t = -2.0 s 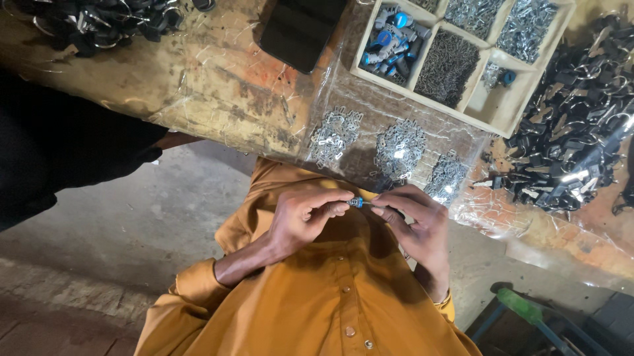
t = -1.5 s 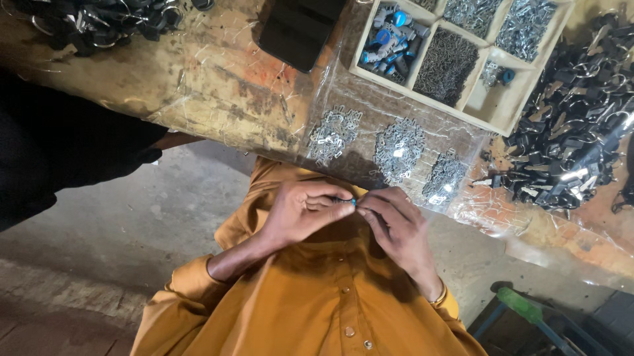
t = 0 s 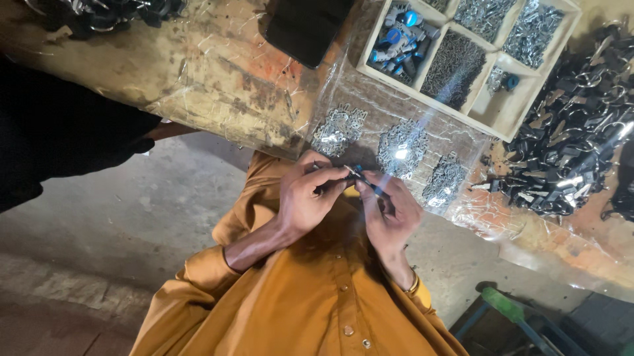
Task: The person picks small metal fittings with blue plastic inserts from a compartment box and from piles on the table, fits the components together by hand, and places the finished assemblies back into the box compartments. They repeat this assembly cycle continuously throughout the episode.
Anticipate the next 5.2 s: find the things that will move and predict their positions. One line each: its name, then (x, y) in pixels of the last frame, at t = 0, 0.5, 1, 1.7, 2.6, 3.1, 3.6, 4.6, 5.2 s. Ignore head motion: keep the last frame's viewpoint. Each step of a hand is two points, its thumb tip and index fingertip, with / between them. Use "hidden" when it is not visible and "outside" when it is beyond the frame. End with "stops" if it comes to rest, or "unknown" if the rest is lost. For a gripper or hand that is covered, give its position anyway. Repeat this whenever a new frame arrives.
lock cylinder with blue cap: (355, 171) (349, 168) (346, 166) (344, 171) (343, 170) (345, 174) (348, 195) (355, 212) (365, 217)
black-headed key set: (369, 184) (335, 168) (334, 167) (335, 173) (337, 173) (339, 177) (369, 199) (379, 218) (383, 219)
left hand: (343, 183)/(345, 169) (333, 182)/(334, 173) (327, 180)/(331, 171) (332, 182)/(330, 173) (333, 183)/(331, 173) (331, 187)/(333, 175) (340, 208)/(342, 189) (355, 217)/(318, 209) (360, 217)/(368, 207)
right hand: (363, 184)/(371, 173) (348, 181)/(350, 173) (344, 180)/(342, 174) (345, 184)/(352, 179) (347, 182)/(353, 179) (346, 185)/(351, 182) (354, 201)/(358, 185) (380, 230)/(375, 219) (377, 227)/(380, 211)

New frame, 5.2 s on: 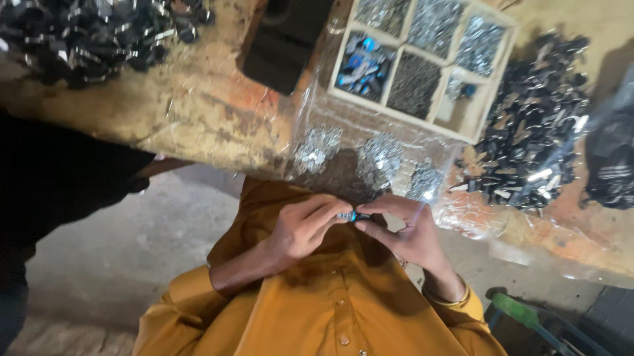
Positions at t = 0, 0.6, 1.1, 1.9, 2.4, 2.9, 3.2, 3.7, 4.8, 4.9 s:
lock cylinder with blue cap: hidden hidden hidden hidden (389, 67) (433, 78) (427, 68) (424, 50) stops
black-headed key set: hidden hidden hidden (519, 159) (460, 162) (426, 140) stops
left hand: (342, 217)/(348, 206) (335, 218)/(331, 208) (362, 155)/(360, 143) (373, 75)/(364, 65) (383, 77)/(379, 69) (424, 87)/(437, 67) (417, 80)/(428, 59) (417, 58)/(424, 40) (418, 61)/(421, 44) (418, 62)/(420, 44)
right hand: (360, 225)/(361, 209) (554, 20)/(555, 19) (506, 169)/(511, 160) (515, 163)/(531, 151) (475, 155)/(485, 149) (443, 144)/(449, 134) (447, 103)/(454, 92) (430, 67)/(436, 52) (437, 55)/(441, 41) (438, 55)/(442, 42)

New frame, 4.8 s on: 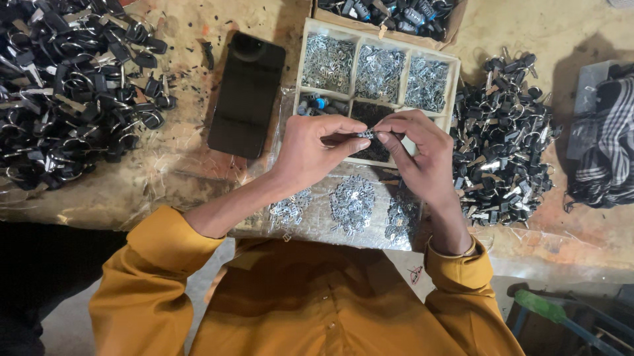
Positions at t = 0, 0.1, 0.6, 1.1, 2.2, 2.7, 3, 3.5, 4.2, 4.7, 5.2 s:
left hand: (364, 144)/(364, 127) (364, 144)/(364, 128) (364, 147)/(364, 130) (362, 146)/(363, 131) (364, 150)/(363, 135) (361, 150)/(362, 135) (360, 146)/(361, 131) (362, 149)/(366, 133) (360, 149)/(362, 140) stops
right hand: (380, 135)/(381, 125) (382, 136)/(382, 125) (382, 137)/(384, 129) (376, 141)/(374, 131) (374, 144)/(375, 137) (383, 137)/(384, 125) (382, 140)/(384, 132) (381, 135)/(382, 128) (384, 137)/(389, 132) (388, 134)/(395, 127) (377, 146)/(374, 137)

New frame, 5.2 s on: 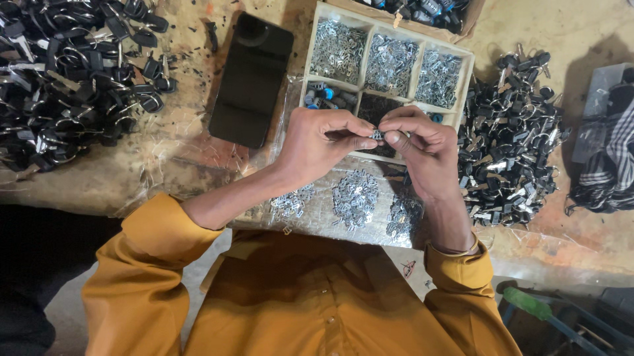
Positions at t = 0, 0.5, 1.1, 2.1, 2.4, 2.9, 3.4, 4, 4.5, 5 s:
lock cylinder with blue cap: (377, 135) (376, 137) (375, 134) (377, 132) (374, 132) (378, 130) (358, 174) (275, 232) (289, 248) (335, 253)
left hand: (368, 141)/(371, 130) (371, 144)/(371, 133) (366, 140)/(368, 131) (362, 136)/(368, 130) (364, 138)/(368, 132) (368, 139)/(366, 131) (348, 182)/(344, 169) (266, 241)/(256, 230) (285, 258)/(278, 246) (329, 262)/(328, 249)
right hand: (387, 139)/(385, 128) (383, 140)/(380, 131) (386, 138)/(382, 125) (390, 136)/(387, 127) (384, 138)/(381, 126) (419, 173)/(422, 165) (337, 249)/(354, 248) (297, 264)/(300, 245) (321, 258)/(320, 255) (352, 256)/(354, 253)

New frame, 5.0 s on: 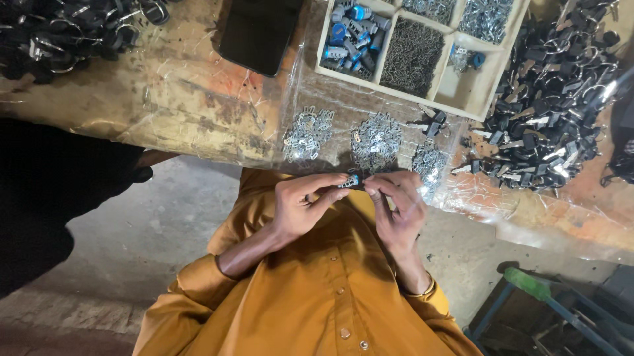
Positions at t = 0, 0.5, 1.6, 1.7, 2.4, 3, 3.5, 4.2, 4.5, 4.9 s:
lock cylinder with blue cap: (350, 181) (353, 181) (349, 178) (349, 177) (326, 178) (336, 181) (354, 177) (359, 187) (365, 203) (353, 190)
left hand: (342, 191)/(342, 176) (343, 193)/(345, 182) (342, 189)/(342, 172) (343, 189)/(342, 173) (317, 190)/(317, 174) (329, 193)/(328, 176) (342, 194)/(346, 179) (346, 200)/(351, 189) (355, 214)/(358, 202) (344, 201)/(345, 186)
right hand: (367, 185)/(370, 181) (359, 190)/(372, 179) (379, 197)/(384, 191) (372, 196)/(375, 190) (339, 182)/(334, 168) (361, 184)/(362, 180) (358, 192)/(370, 184) (365, 199)/(376, 190) (380, 214)/(381, 202) (383, 203)/(412, 181)

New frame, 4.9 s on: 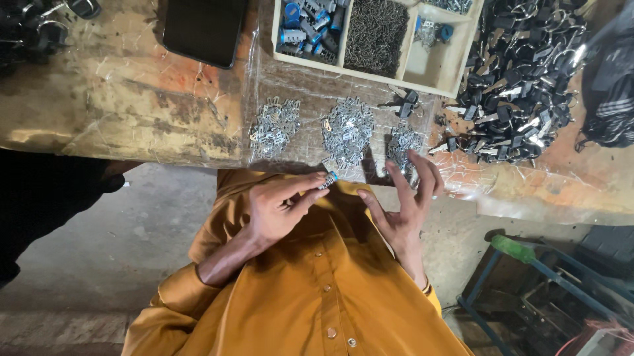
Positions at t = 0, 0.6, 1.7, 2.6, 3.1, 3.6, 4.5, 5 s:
lock cylinder with blue cap: (328, 180) (324, 177) (304, 174) (319, 175) (320, 184) (318, 176) (322, 175) (321, 195)
left hand: (320, 192)/(320, 177) (316, 190)/(314, 174) (294, 187)/(293, 172) (304, 190)/(311, 179) (313, 196)/(311, 182) (308, 187)/(308, 174) (310, 189)/(313, 177) (316, 200)/(306, 197)
right hand: (361, 190)/(388, 165) (380, 173)/(380, 172) (331, 188)/(328, 173) (322, 192)/(329, 183) (334, 210)/(332, 201) (332, 184)/(326, 164) (326, 187)/(335, 171) (330, 204)/(329, 189)

